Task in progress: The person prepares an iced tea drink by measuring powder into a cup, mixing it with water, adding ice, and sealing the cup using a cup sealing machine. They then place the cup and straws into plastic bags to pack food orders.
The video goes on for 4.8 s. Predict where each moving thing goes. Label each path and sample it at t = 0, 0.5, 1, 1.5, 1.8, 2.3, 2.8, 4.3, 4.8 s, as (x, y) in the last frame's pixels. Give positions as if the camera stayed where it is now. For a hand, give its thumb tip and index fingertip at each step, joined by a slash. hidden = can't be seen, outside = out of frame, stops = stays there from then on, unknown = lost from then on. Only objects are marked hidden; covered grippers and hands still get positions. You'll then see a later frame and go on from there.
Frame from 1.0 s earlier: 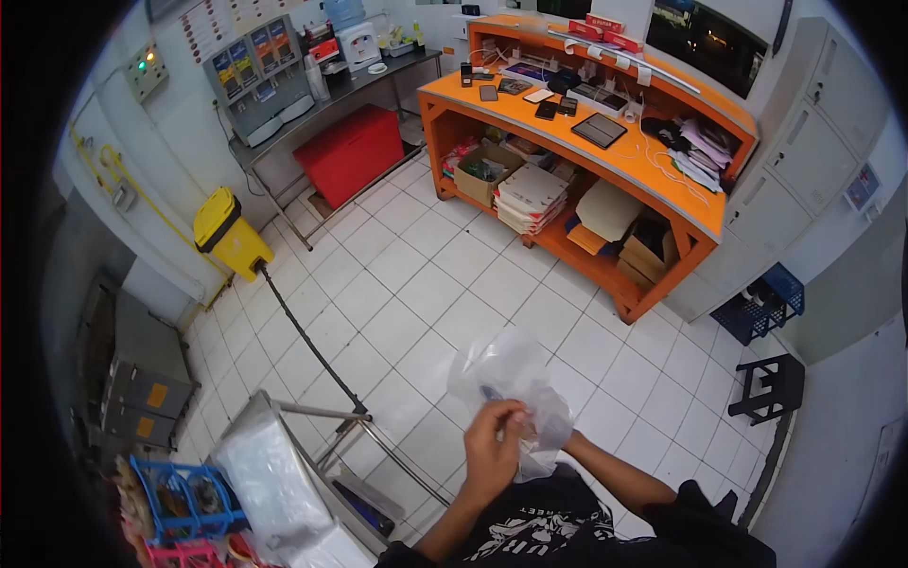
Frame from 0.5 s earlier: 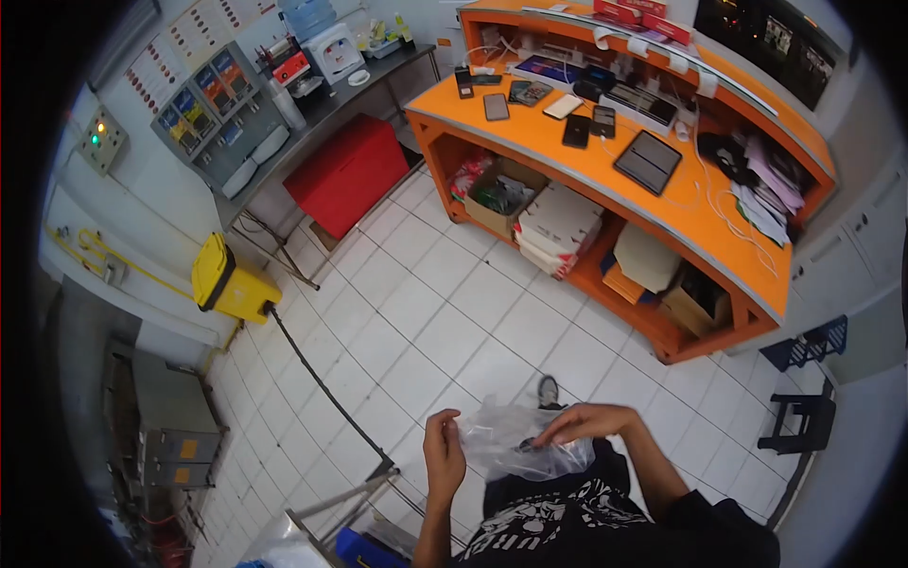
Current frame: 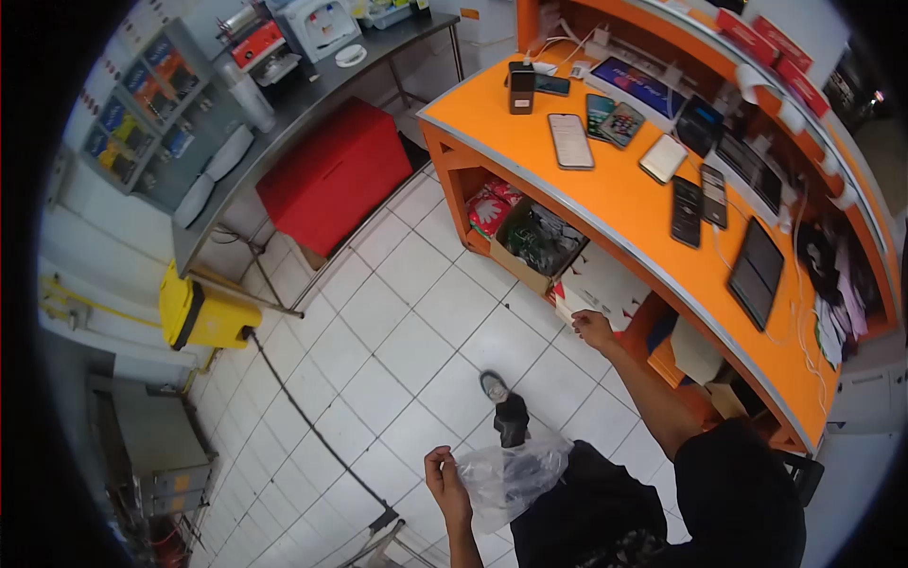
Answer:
clear plastic bag: (508, 479) (470, 307) (486, 297) (495, 304) (498, 331) (494, 523) outside hidden hidden
bunch of black wrapped straws: hidden hidden hidden (565, 268) (573, 292) (409, 504) outside hidden hidden
left hand: (449, 457)/(449, 449) (487, 302)/(486, 296) (519, 282)/(519, 280) (528, 294)/(528, 293) (541, 311)/(539, 316) (438, 497)/(438, 480) outside unknown
right hand: (576, 321)/(572, 317) (549, 256)/(548, 245) (549, 253)/(551, 246) (572, 284)/(573, 285) (578, 319)/(578, 321) (468, 517)/(463, 494) outside unknown

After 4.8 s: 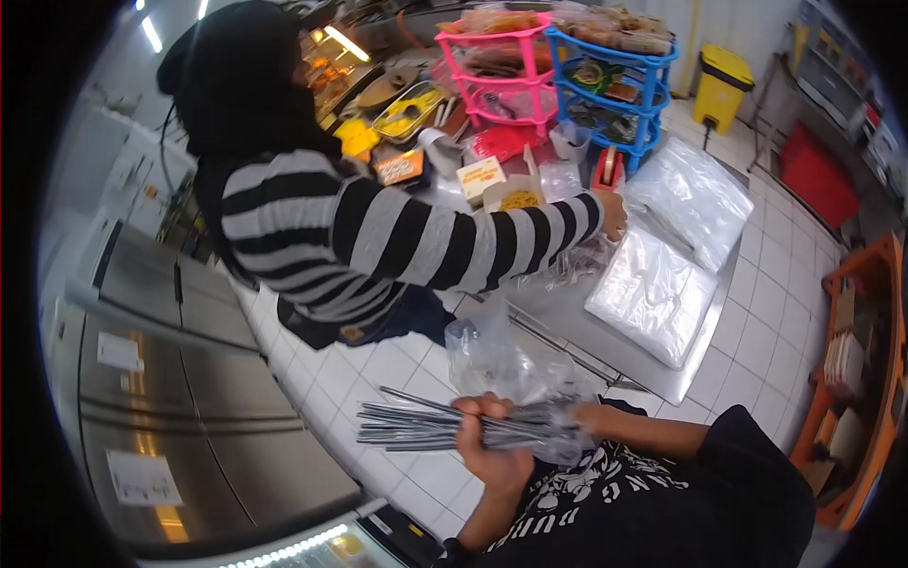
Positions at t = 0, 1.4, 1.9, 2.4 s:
clear plastic bag: (511, 369) (655, 275) (644, 295) (649, 284)
bunch of black wrapped straws: (457, 425) (563, 91) (572, 99) (588, 119)
single black wrapped straw: hidden (630, 260) (610, 277) (612, 275)
left hand: (470, 422)/(475, 410) (579, 104)/(576, 103) (584, 112)/(581, 109) (588, 136)/(584, 120)
right hand: (531, 440)/(515, 421) (634, 265)/(649, 262) (666, 279)/(680, 291) (659, 264)/(670, 274)

